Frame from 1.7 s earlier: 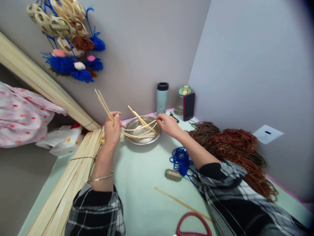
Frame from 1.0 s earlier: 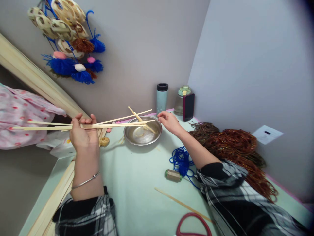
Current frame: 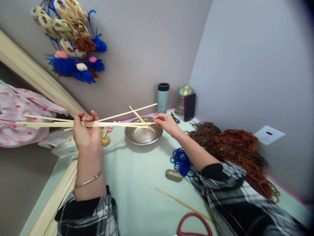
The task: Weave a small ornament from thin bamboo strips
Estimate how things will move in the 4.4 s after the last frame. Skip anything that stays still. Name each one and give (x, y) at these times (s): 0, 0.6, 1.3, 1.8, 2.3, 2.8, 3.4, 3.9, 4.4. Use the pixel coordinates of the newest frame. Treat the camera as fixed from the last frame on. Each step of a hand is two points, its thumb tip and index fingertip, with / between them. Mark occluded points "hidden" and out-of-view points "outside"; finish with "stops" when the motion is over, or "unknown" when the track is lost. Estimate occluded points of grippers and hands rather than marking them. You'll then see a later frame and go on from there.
bunch of thin bamboo strips: (89, 124) (91, 123) (94, 122) (90, 124) (92, 126) (123, 121) (142, 133) (144, 124) (129, 134)
left hand: (77, 115)/(79, 117) (81, 114)/(84, 116) (84, 110)/(87, 116) (72, 109)/(79, 116) unknown
right hand: (154, 121)/(153, 120) (166, 106)/(165, 103) (164, 106)/(158, 108) (156, 116)/(156, 115) (155, 116)/(152, 117) (158, 108)/(152, 111) (159, 121)/(155, 121) (163, 106)/(163, 115) (161, 137)/(154, 139)

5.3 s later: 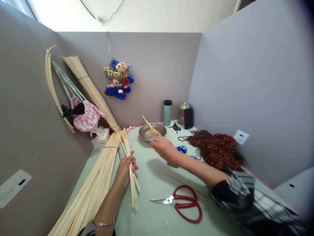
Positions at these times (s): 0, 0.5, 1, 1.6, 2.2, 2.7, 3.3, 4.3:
thin bamboo strip: hidden hidden (149, 127) (154, 125) (148, 131) (156, 146) (153, 173) (152, 173)
thin bamboo strip: hidden hidden (147, 125) (153, 120) (154, 129) stops
left hand: (135, 153)/(135, 152) (139, 157)/(134, 152) (140, 160)/(133, 151) (135, 159)/(134, 151) (141, 159)/(139, 153) (142, 159)/(143, 158) (145, 161)/(146, 167) (154, 166)/(152, 170)
right hand: (153, 145)/(150, 147) (148, 134)/(150, 131) (152, 132)/(153, 129) (152, 130)/(154, 128) (146, 133)/(144, 135) (160, 145)/(159, 144) (159, 156)/(159, 162) (157, 166)/(148, 166)

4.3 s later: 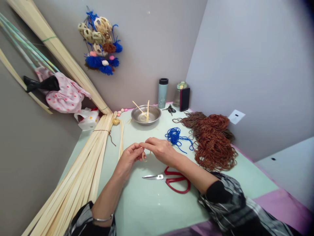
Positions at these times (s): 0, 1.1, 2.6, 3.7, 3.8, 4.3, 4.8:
thin bamboo strip: (144, 154) (143, 158) (148, 151) (140, 145) (140, 145) (142, 145) (143, 150)
left hand: (146, 147)/(144, 150) (145, 148)/(146, 148) (144, 147)/(144, 145) (141, 145)/(141, 146) (141, 145)/(141, 146) (138, 143)/(139, 141) (141, 147)/(139, 147)
right hand: (149, 147)/(140, 147) (146, 151)/(139, 152) (147, 139)/(148, 139) (144, 150)/(139, 149) (145, 148)/(139, 148) (145, 145)/(146, 144) (145, 146)/(144, 140)

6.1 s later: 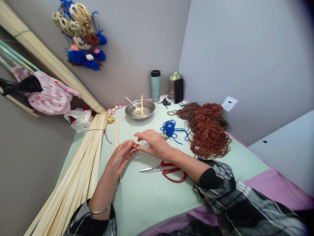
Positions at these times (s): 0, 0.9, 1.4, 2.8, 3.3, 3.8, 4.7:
thin bamboo strip: (138, 144) (141, 147) (144, 148) (140, 143) (142, 150) (137, 143) (139, 142)
red-handled scissors: (163, 169) (163, 169) (163, 169) (163, 169) (163, 169) (163, 169) (155, 144)
left hand: (133, 142)/(134, 144) (140, 145)/(140, 151) (141, 145)/(141, 149) (138, 144)/(138, 150) (140, 144)/(140, 151) (132, 141)/(132, 147) (138, 141)/(138, 144)
right hand: (135, 149)/(134, 138) (138, 139)/(141, 141) (142, 136)/(144, 138) (140, 143)/(139, 148) (140, 143)/(143, 144) (148, 141)/(147, 142) (156, 156)/(151, 144)

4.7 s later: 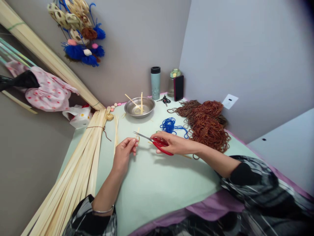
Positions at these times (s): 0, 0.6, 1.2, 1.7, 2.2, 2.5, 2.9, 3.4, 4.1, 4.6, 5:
thin bamboo strip: (138, 139) (142, 142) (140, 142) (144, 145) (146, 149) (143, 147) (143, 152) (144, 151) (144, 147) (142, 144) (135, 138)
red-handled scissors: (155, 142) (151, 145) (157, 147) (157, 151) stops
spool of tan thread: hidden (161, 134) (161, 134) (161, 134) (161, 134) (161, 134) (161, 134) (161, 134) (161, 134) (161, 134) (153, 128)
left hand: (137, 139)/(138, 142) (141, 142)/(142, 146) (135, 140)/(136, 144) (143, 143)/(144, 149) (147, 149)/(146, 154) (143, 146)/(143, 151) (145, 152)/(143, 158) (147, 152)/(145, 159) (143, 145)/(142, 151) (141, 142)/(140, 148) (133, 137)/(133, 141)
right hand: (155, 153)/(150, 141) (152, 152)/(149, 147) (159, 150)/(158, 146) (143, 143)/(145, 147) (146, 147)/(148, 151) (143, 148)/(144, 148) (144, 153)/(144, 154) (144, 153)/(145, 154) (188, 113)/(185, 112) (173, 118)/(170, 116) (154, 129)/(148, 125)

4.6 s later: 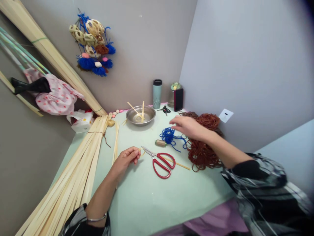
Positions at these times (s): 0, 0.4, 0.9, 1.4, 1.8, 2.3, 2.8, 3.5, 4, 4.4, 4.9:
thin bamboo strip: (142, 152) (136, 145) (132, 143) (125, 142) (123, 141) (127, 145) (110, 138) (115, 137) (120, 138) (116, 137) (128, 141)
red-handled scissors: (157, 158) (157, 158) (157, 158) (157, 158) (157, 158) (157, 158) (152, 150) (145, 140) (147, 135) (151, 133) (157, 136)
spool of tan thread: (160, 143) (153, 136) (144, 143) (148, 145) (161, 131) (147, 129) stops
left hand: (141, 150)/(140, 156) (134, 145)/(133, 149) (131, 143)/(132, 147) (125, 141)/(124, 146) (123, 141)/(123, 145) (127, 143)/(129, 147) (111, 138)/(112, 141) (113, 138)/(115, 142) (118, 139)/(118, 145) (114, 139)/(115, 143) (125, 140)/(126, 148)
right hand: (173, 128)/(170, 126) (154, 138)/(148, 134) (141, 148)/(139, 141) (146, 150)/(144, 143) (160, 133)/(159, 129) (159, 151)/(157, 147) unknown

